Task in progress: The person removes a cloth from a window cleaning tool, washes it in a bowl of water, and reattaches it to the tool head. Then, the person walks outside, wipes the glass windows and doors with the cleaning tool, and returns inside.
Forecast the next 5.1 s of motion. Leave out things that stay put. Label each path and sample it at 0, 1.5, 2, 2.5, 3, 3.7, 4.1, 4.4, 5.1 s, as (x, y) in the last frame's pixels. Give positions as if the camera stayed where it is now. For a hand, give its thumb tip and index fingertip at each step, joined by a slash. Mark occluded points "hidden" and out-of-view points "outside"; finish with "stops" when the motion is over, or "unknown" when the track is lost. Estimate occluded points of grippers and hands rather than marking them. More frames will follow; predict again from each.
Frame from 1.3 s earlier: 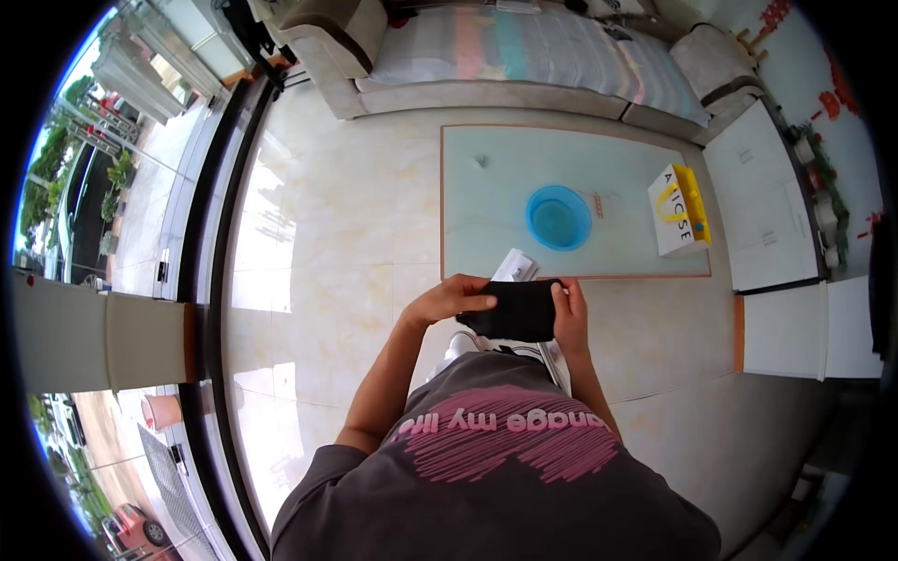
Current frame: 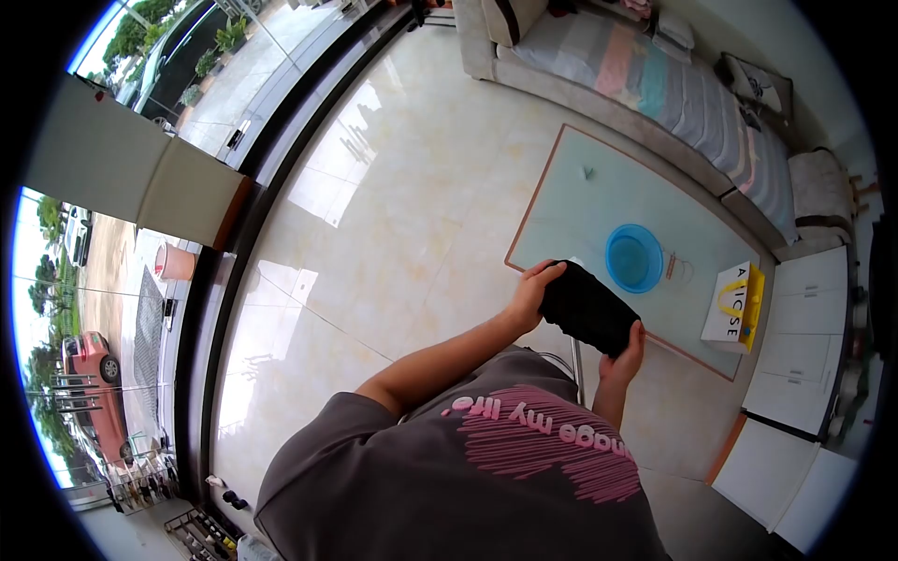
black cleaning cloth: (586, 309) (644, 340) (638, 357) (622, 347) (623, 347) (585, 324) (544, 251) (569, 247) (560, 239)
window cleaning tool with metal pole and white head: (578, 367) (578, 367) (578, 367) (578, 367) (578, 367) (584, 402) (583, 429) (574, 435) (579, 351)
left hand: (561, 262)/(569, 269) (662, 326)/(664, 313) (662, 350)/(665, 354) (633, 336)/(627, 336) (652, 336)/(649, 337) (626, 311)/(619, 302) (559, 232)/(555, 221) (565, 227)/(560, 216) (578, 256)/(581, 262)
right hand: (640, 324)/(633, 314) (703, 370)/(705, 370) (703, 364)/(697, 358) (687, 363)/(680, 357) (660, 365)/(663, 358) (631, 380)/(629, 381) (612, 401)/(618, 393) (603, 388)/(608, 383) (604, 264)/(594, 264)

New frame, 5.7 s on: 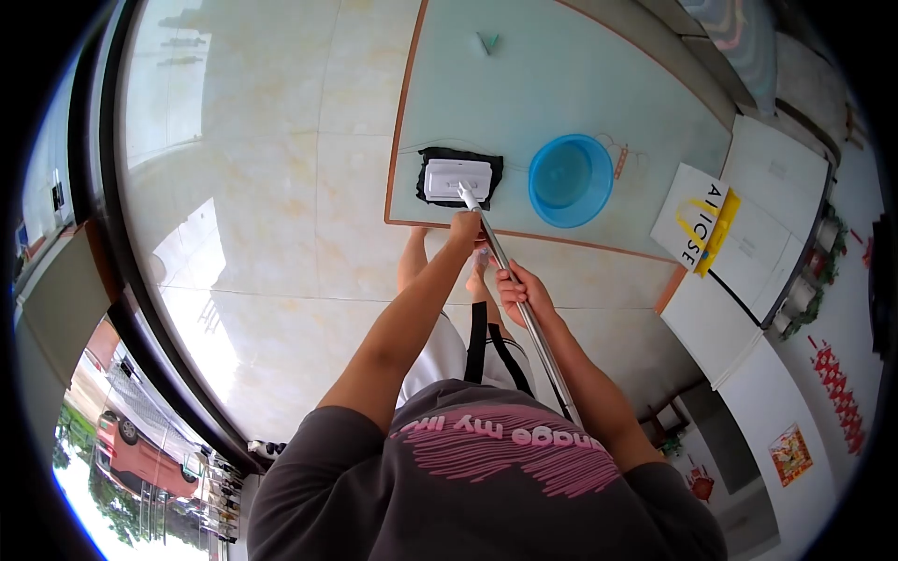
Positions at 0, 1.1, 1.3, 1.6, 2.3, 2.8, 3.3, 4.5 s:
black cleaning cloth: (459, 171) (459, 171) (459, 171) (459, 171) (412, 187) (259, 323) (170, 383) (142, 461)
window cleaning tool with metal pole and white head: (514, 280) (511, 264) (515, 272) (513, 272) (492, 323) (424, 490) (279, 487) (172, 478)
left hand: (479, 216)/(484, 218) (485, 206)/(500, 220) (490, 210)/(495, 221) (490, 217)/(492, 223) (454, 240)/(459, 244) (444, 488)/(411, 486) (279, 560)/outside outside
right hand: (513, 261)/(495, 262) (518, 253)/(499, 252) (515, 251)/(505, 255) (511, 249)/(504, 259) (498, 346)/(491, 325) (460, 410)/(473, 401) (307, 451)/(317, 448) (183, 458)/(182, 455)

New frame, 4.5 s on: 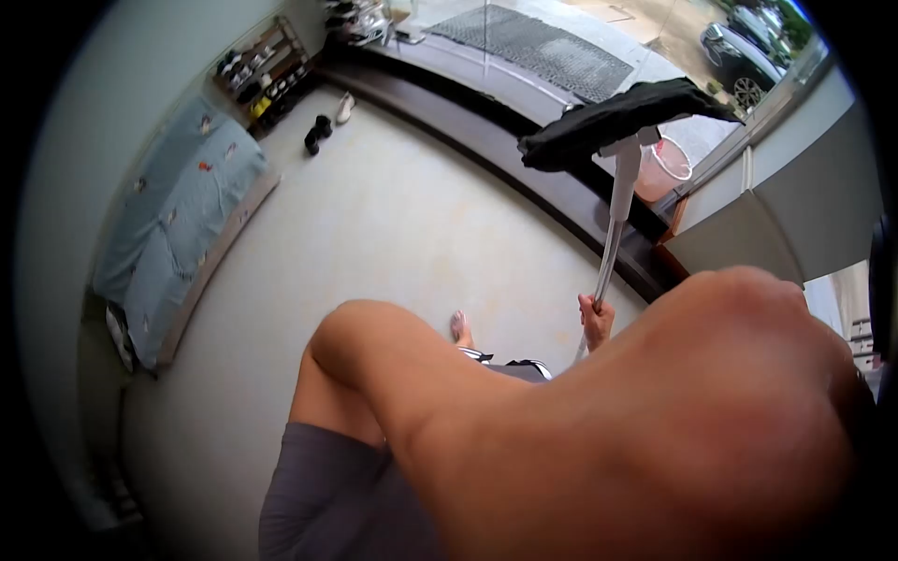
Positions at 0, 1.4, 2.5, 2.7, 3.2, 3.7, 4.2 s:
black cleaning cloth: (624, 121) outside outside outside outside outside outside
window cleaning tool with metal pole and white head: (610, 252) outside outside outside outside outside outside
glass door with steel bar handle: (561, 49) (561, 49) outside outside outside outside (596, 23)
left hand: outside/(676, 541) outside outside outside outside outside outside
right hand: (580, 303)/(582, 307) outside outside outside outside outside outside

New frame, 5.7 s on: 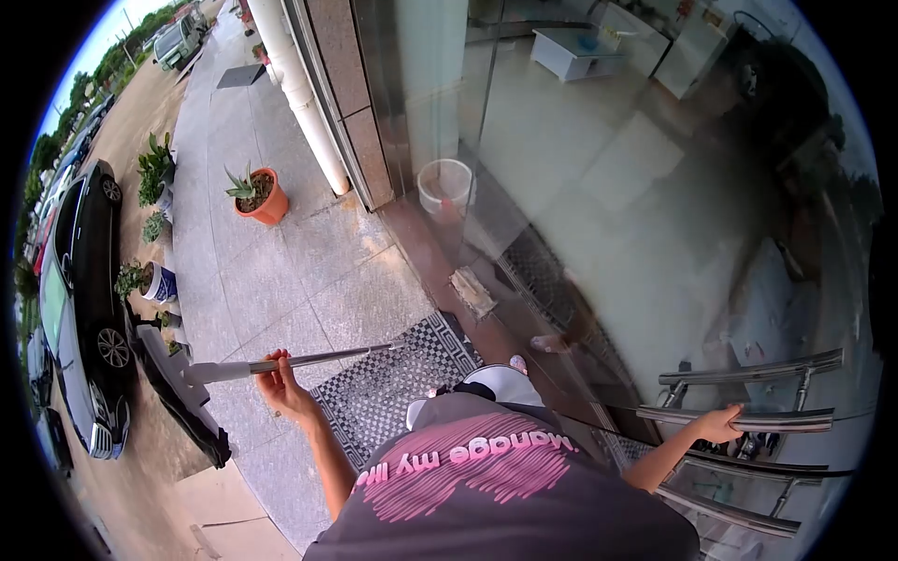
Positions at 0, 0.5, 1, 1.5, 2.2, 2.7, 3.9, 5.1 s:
black cleaning cloth: (168, 390) (151, 363) (118, 273) (72, 223) (107, 111) (175, 39) hidden hidden
window cleaning tool with metal pole and white head: (267, 366) (234, 339) (172, 255) (116, 205) (138, 132) (184, 75) hidden outside
glass door with steel bar handle: (659, 266) (634, 282) (609, 200) hidden hidden hidden hidden hidden
left hand: (281, 360)/(271, 355) (245, 334)/(237, 330) (180, 250)/(175, 249) (120, 202)/(119, 200) (120, 118)/(124, 114) (164, 65)/(169, 61) unknown
right hand: (742, 402)/(735, 414) (727, 430)/(721, 441) (585, 308)/(584, 323) (216, 208)/(220, 185) (198, 176)/(204, 176) (189, 171)/(198, 173) unknown

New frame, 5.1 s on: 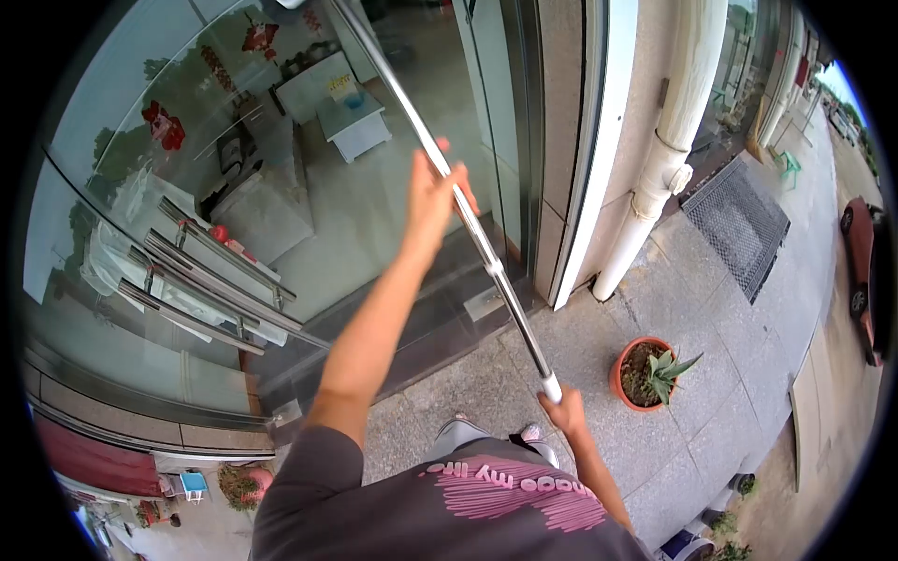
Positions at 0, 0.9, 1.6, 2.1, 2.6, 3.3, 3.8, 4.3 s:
black cleaning cloth: hidden hidden (361, 218) (136, 108) (97, 135) (52, 177) (173, 193) (232, 240)
window cleaning tool with metal pole and white head: (446, 175) (314, 224) (424, 366) (272, 269) (226, 271) (168, 275) (309, 339) (347, 384)
left hand: (465, 173)/(451, 155) (297, 190)/(296, 179) (430, 385)/(426, 378) (271, 295)/(261, 276) unknown
right hand: (541, 402)/(548, 400) (418, 404)/(428, 399) (472, 527)/(483, 522) (415, 455)/(430, 453) unknown

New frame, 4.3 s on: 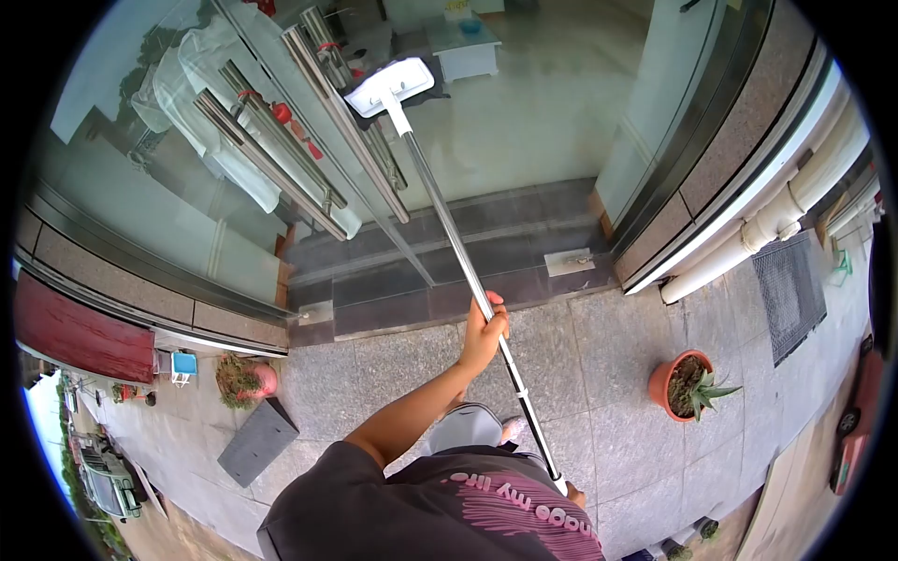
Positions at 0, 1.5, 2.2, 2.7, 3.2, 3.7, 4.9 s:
black cleaning cloth: (393, 88) (432, 224) (396, 220) (374, 191) (301, 116) (271, 61) hidden
window cleaning tool with metal pole and white head: (481, 302) (483, 347) (432, 352) (417, 341) (375, 310) (358, 279) hidden
left hand: (502, 319)/(499, 302) (491, 345)/(477, 342) (433, 362)/(423, 359) (411, 368)/(403, 362) (387, 340)/(377, 334) (351, 313)/(339, 314) unknown
right hand: (552, 492)/(559, 492) (544, 496)/(547, 499) (472, 519)/(473, 524) (464, 521)/(462, 523) (436, 504)/(437, 506) (430, 490)/(434, 482) unknown

